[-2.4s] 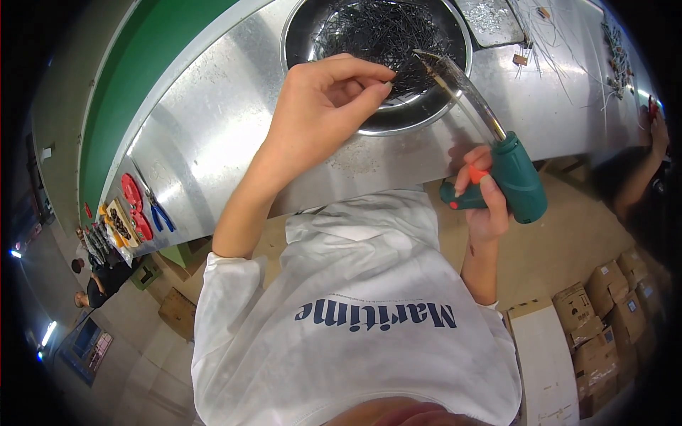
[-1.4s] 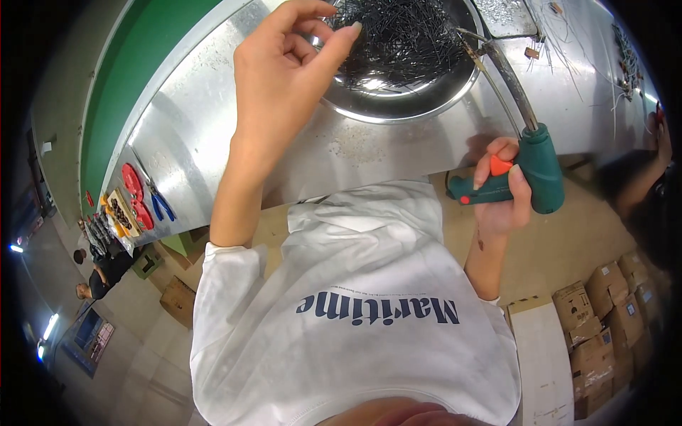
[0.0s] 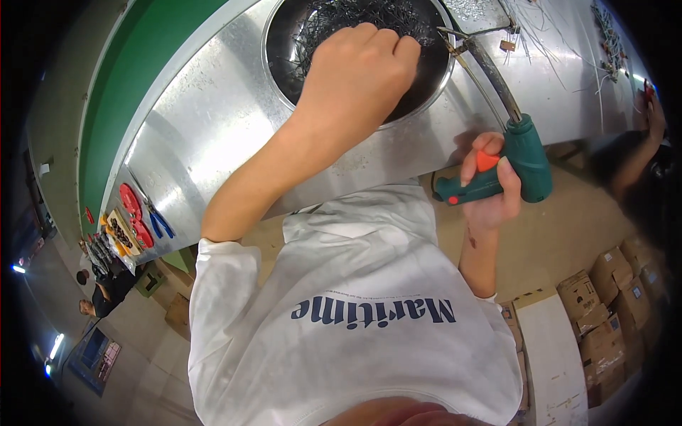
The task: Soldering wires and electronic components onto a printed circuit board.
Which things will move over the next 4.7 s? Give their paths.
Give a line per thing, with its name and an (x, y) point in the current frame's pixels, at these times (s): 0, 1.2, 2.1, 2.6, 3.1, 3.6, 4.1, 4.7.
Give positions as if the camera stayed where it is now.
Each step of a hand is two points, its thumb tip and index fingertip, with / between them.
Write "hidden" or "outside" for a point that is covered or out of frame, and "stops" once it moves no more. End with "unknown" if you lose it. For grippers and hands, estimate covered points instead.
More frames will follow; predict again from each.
left hand: (395, 66)/(404, 48) (377, 44)/(371, 33) (349, 66)/(346, 39) (339, 68)/(337, 63) (342, 55)/(347, 37) (365, 108)/(342, 107) (360, 105)/(338, 118) (401, 67)/(393, 58)

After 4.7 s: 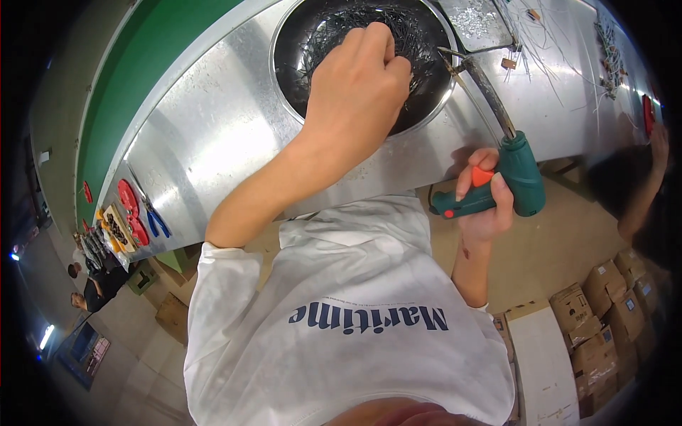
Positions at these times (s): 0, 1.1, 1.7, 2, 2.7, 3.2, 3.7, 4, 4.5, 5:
short black wire: hidden hidden hidden hidden hidden (395, 20) (392, 37) (414, 63) (419, 71) (418, 67)
left hand: (403, 81)/(395, 71) (361, 35)/(363, 43) (378, 106)/(375, 94) (381, 116)/(380, 99) (389, 78)/(394, 75) (385, 14)/(387, 21) (377, 42)/(383, 33) (398, 69)/(397, 64) (403, 80)/(401, 81) (401, 75)/(400, 76)

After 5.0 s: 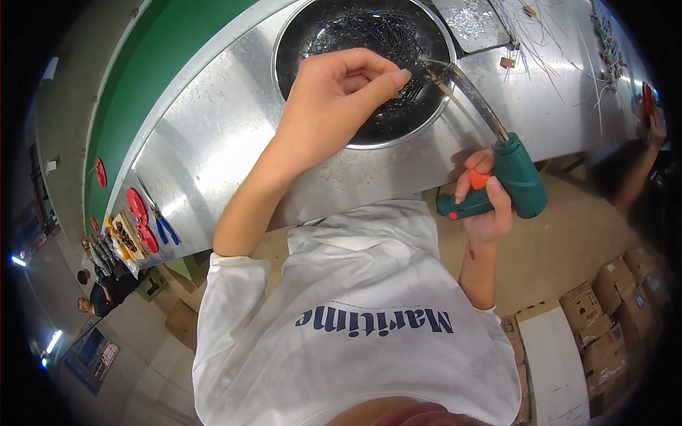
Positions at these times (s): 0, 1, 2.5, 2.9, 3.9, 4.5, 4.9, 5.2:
green soldering gun: (514, 164) (515, 162) (527, 125) (481, 120) (334, 158) (317, 150) stops
red round housing with circuit board: (101, 173) (101, 173) (106, 151) (118, 139) (193, 233) (213, 221) (211, 221) (201, 222)
left hand: (401, 80)/(400, 81) (415, 180)/(414, 174) (113, 147)/(110, 161) (148, 116)/(142, 106) (293, 209)/(289, 198) (304, 217)/(296, 209) (299, 212)/(293, 205) (294, 214)/(286, 207)
right hand: (494, 184)/(480, 162) (472, 180)/(480, 153) (472, 160)/(496, 134) (431, 165)/(453, 124) (320, 206)/(319, 170) (311, 203)/(304, 167) (303, 192)/(301, 167) (300, 198)/(299, 170)

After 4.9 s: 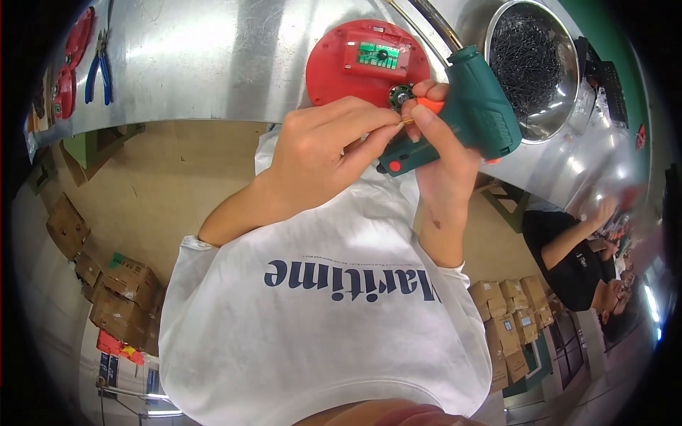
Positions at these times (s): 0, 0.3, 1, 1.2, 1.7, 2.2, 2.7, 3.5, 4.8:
green soldering gun: (474, 91) (476, 91) (483, 100) (502, 131) (492, 168) (490, 172) (491, 174) (544, 205) (534, 200)
red round housing with circuit board: (368, 72) (404, 71) (400, 64) (378, 68) (376, 68) (379, 70) (380, 70) (386, 70) hidden
left hand: (383, 129)/(390, 118) (386, 129)/(394, 118) (377, 121)/(386, 109) (368, 92)/(369, 83) (376, 85)/(374, 81) (375, 84)/(373, 80) (373, 81)/(373, 78) (358, 87)/(359, 75) (534, 100)/(541, 98)
right hand: (420, 115)/(434, 90) (413, 118)/(429, 90) (434, 117)/(437, 96) (465, 142)/(462, 123) (463, 183)/(459, 175) (460, 180)/(458, 167) (457, 181)/(458, 170) (529, 212)/(523, 190) (521, 204)/(516, 185)

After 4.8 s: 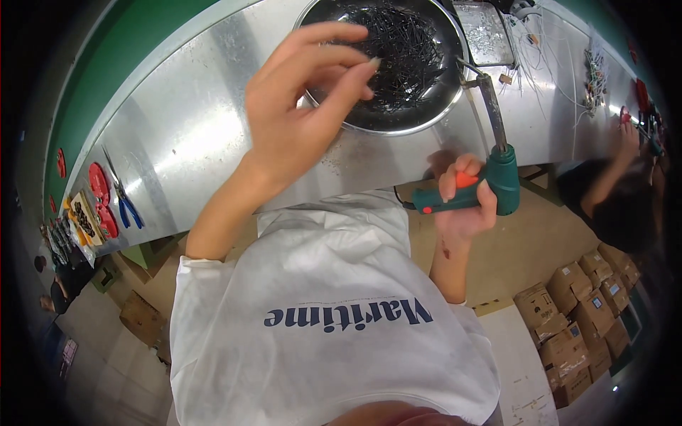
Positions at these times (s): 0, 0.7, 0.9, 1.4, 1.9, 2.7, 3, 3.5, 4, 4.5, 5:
green soldering gun: (501, 173) (429, 150) (426, 145) (441, 119) (458, 111) (459, 180) (425, 173) (382, 164) (323, 145) (336, 141) (342, 136)
red round housing with circuit board: (61, 163) (61, 163) (61, 163) (61, 163) (68, 144) (182, 108) (248, 191) (256, 179) (256, 169) (262, 168) (268, 168)
left hand: (371, 87)/(372, 80) (347, 250)/(348, 230) (331, 244)/(326, 230) (81, 126)/(73, 137) (89, 113)/(83, 124) (194, 81)/(197, 60) (272, 183)/(264, 167) (266, 188)/(262, 192) (287, 204)/(285, 191) (300, 206)/(295, 194) (304, 202)/(302, 191)
right hand: (486, 186)/(470, 168) (373, 188)/(385, 151) (381, 179)/(392, 140) (397, 159)/(413, 128) (409, 155)/(427, 126) (407, 207)/(428, 177) (379, 211)/(392, 173) (346, 208)/(353, 166) (296, 189)/(298, 161) (307, 192)/(308, 159) (317, 179)/(318, 155)

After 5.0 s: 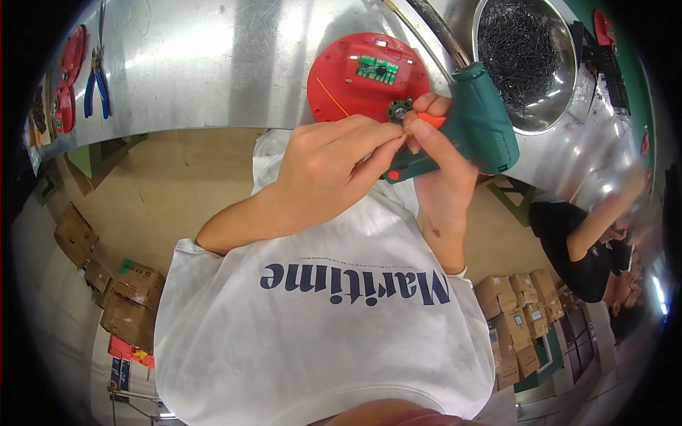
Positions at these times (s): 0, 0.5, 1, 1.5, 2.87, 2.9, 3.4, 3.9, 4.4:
green soldering gun: (476, 104) (487, 134) (483, 180) (480, 182) (500, 166) stops
left hand: (385, 142)/(396, 130) (364, 114)/(368, 105) (371, 96)/(371, 92) (369, 94)/(369, 91) (335, 118)/(324, 123) (338, 117)/(326, 124) (346, 119)/(334, 125) (338, 132)/(345, 120) (330, 141)/(337, 128)
right hand: (421, 127)/(432, 103) (447, 147)/(447, 130) (453, 193)/(449, 182) (450, 188)/(448, 171) (477, 181)/(470, 158) (477, 181)/(470, 158) (478, 176)/(468, 155) stops

